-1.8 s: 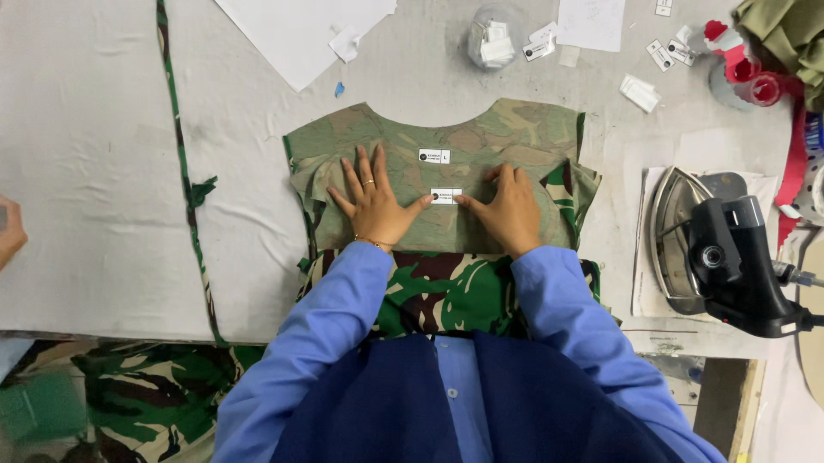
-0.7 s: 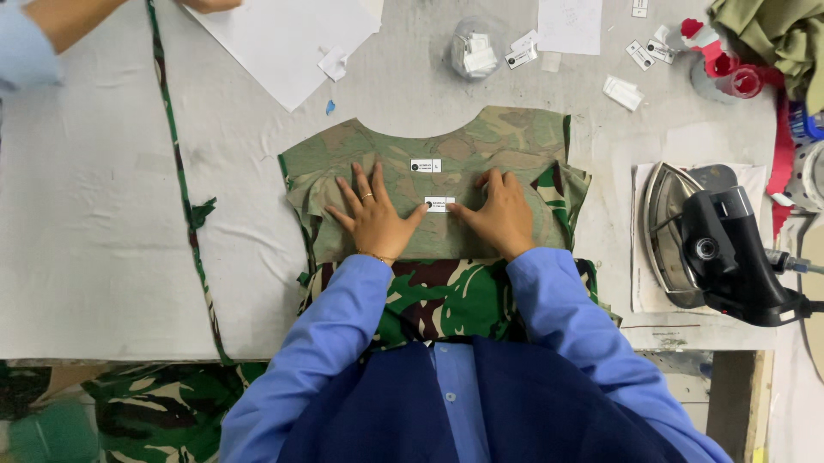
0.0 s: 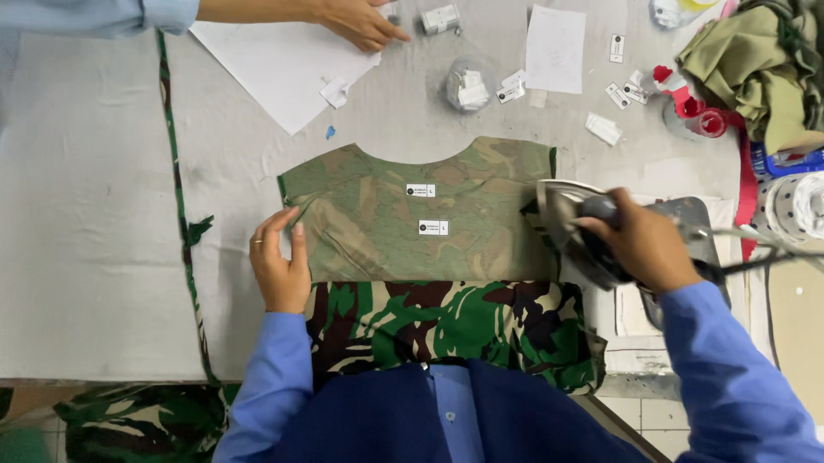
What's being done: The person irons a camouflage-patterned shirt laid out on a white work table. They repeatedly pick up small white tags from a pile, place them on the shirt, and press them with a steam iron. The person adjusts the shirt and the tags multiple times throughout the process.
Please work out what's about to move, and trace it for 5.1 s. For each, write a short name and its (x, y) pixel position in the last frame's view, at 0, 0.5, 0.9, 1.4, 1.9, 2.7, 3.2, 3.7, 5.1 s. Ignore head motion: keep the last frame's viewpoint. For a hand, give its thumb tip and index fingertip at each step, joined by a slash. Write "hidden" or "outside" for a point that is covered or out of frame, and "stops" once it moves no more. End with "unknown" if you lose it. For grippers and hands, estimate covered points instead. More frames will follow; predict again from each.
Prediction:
black steam iron: (600, 237) (452, 226) (689, 270) (698, 271) stops
small white size tag: hidden hidden hidden hidden hidden hidden hidden (466, 74) (435, 225)
camouflage shirt panel: (444, 322) (444, 322) (444, 322) (440, 316) (435, 296) (427, 238) stops
left hand: (301, 224)/(298, 211) (337, 254)/(341, 240) (378, 306)/(373, 286) (448, 343)/(436, 323) (360, 304)/(366, 292) (352, 190)/(332, 185) (384, 220)/(360, 182) (378, 218)/(352, 180) (422, 235)/(406, 206)
right hand: (580, 224)/(606, 202) (424, 236)/(438, 203) (687, 222)/(717, 232) (442, 340)/(450, 332) (519, 304)/(506, 285) (504, 177)/(511, 175) (485, 121)/(496, 106) (474, 70)/(475, 67) (445, 225)/(448, 218)

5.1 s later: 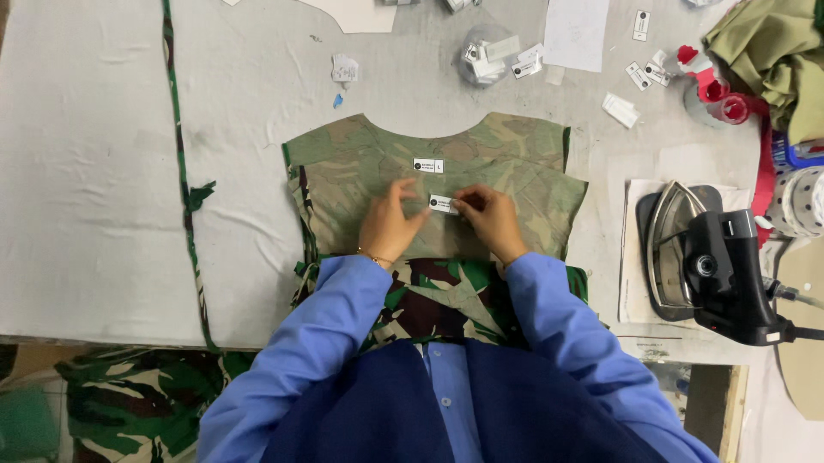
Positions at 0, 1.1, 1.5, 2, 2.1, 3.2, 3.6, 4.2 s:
black steam iron: (709, 262) (709, 262) (631, 230) (472, 212) (555, 214) (702, 265) stops
camouflage shirt panel: (448, 300) (448, 300) (448, 300) (448, 300) (448, 300) (449, 213) (439, 210) (436, 220)
left hand: (430, 214)/(415, 184) (403, 198)/(368, 161) (267, 235)/(263, 219) (357, 263)/(354, 243) (385, 276)/(385, 256) (361, 181)/(349, 178) (345, 160)/(335, 157) (364, 177)/(356, 148)
right hand: (453, 206)/(457, 198) (568, 199)/(597, 187) (610, 209)/(643, 193) (439, 219)/(451, 183) (528, 203)/(545, 183) (546, 179)/(549, 177) (541, 167)/(545, 166) (492, 191)/(510, 161)

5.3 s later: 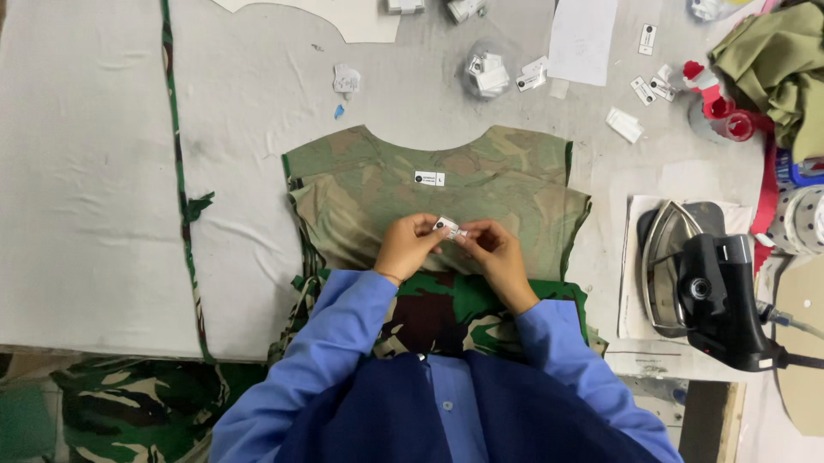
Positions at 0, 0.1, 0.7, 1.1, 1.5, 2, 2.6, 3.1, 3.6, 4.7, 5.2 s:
black steam iron: (702, 283) (702, 283) (702, 283) (702, 283) (680, 265) (441, 222) (712, 271) (711, 279) stops
camouflage shirt panel: (448, 315) (448, 315) (448, 315) (448, 315) (448, 315) (448, 315) (448, 315) (447, 310) (452, 312) (441, 233) (438, 235)
left hand: (448, 227)/(444, 219) (443, 231)/(435, 217) (430, 230)/(381, 177) (430, 222)/(376, 176) (338, 197)/(323, 175) (310, 202)/(309, 186) (379, 256)/(378, 239) (444, 328)/(449, 298) (423, 323)/(426, 322) (357, 179)/(346, 175) (402, 227)/(394, 186)
right hand: (455, 237)/(460, 224) (451, 234)/(459, 218) (454, 224)/(485, 206) (509, 216)/(535, 204) (655, 232)/(690, 225) (397, 245)/(409, 204) (700, 238)/(747, 224) (456, 321)/(462, 315) (477, 333)/(478, 322) (529, 185)/(536, 182) (523, 175)/(553, 142)

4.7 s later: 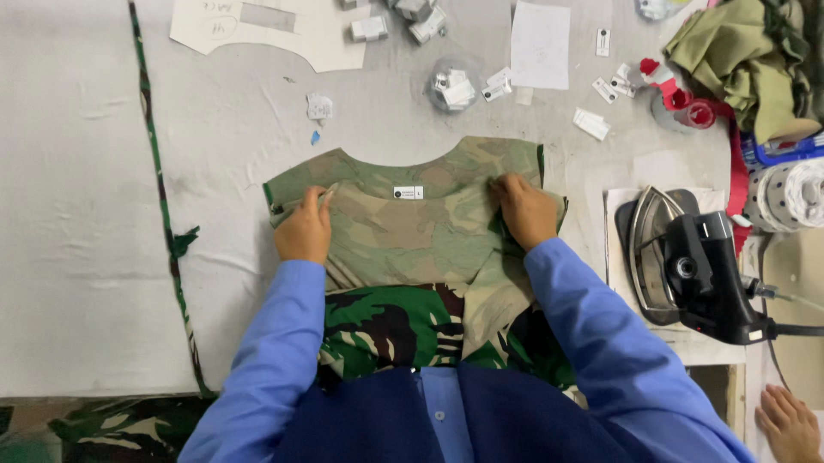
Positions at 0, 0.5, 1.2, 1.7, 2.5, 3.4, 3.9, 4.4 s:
black steam iron: (689, 264) (689, 264) (689, 264) (689, 264) (689, 264) (675, 250) (397, 227) (670, 250)
small white size tag: hidden hidden (451, 72) (415, 236) stops
left hand: (331, 199)/(320, 196) (379, 241)/(367, 202) (378, 230)/(357, 188) (414, 231)/(405, 209) (404, 235)/(351, 194) (411, 413)/(482, 361) unknown
right hand: (499, 189)/(506, 185) (491, 180)/(516, 146) (466, 94)/(464, 71) (431, 233)/(428, 218) (432, 230)/(462, 213) (659, 217)/(694, 206) (361, 250)/(365, 207) (660, 202)/(690, 202)

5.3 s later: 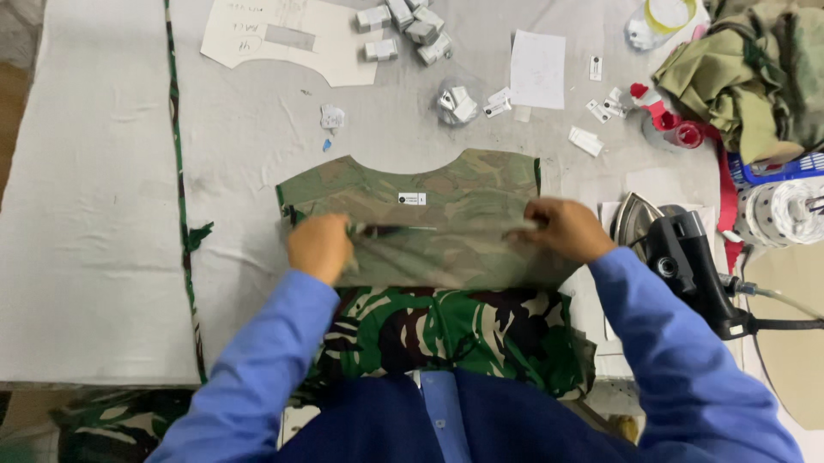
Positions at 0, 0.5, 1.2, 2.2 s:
small white size tag: hidden hidden (460, 93) (504, 203)
camouflage shirt panel: (438, 258) (430, 243) stops
left hand: (345, 234)/(352, 235) (351, 193)/(337, 195) (395, 234)/(380, 193) (452, 275)/(449, 241)
right hand: (515, 235)/(527, 218) (506, 199)/(514, 195) (465, 106)/(468, 95) (506, 203)/(504, 198)

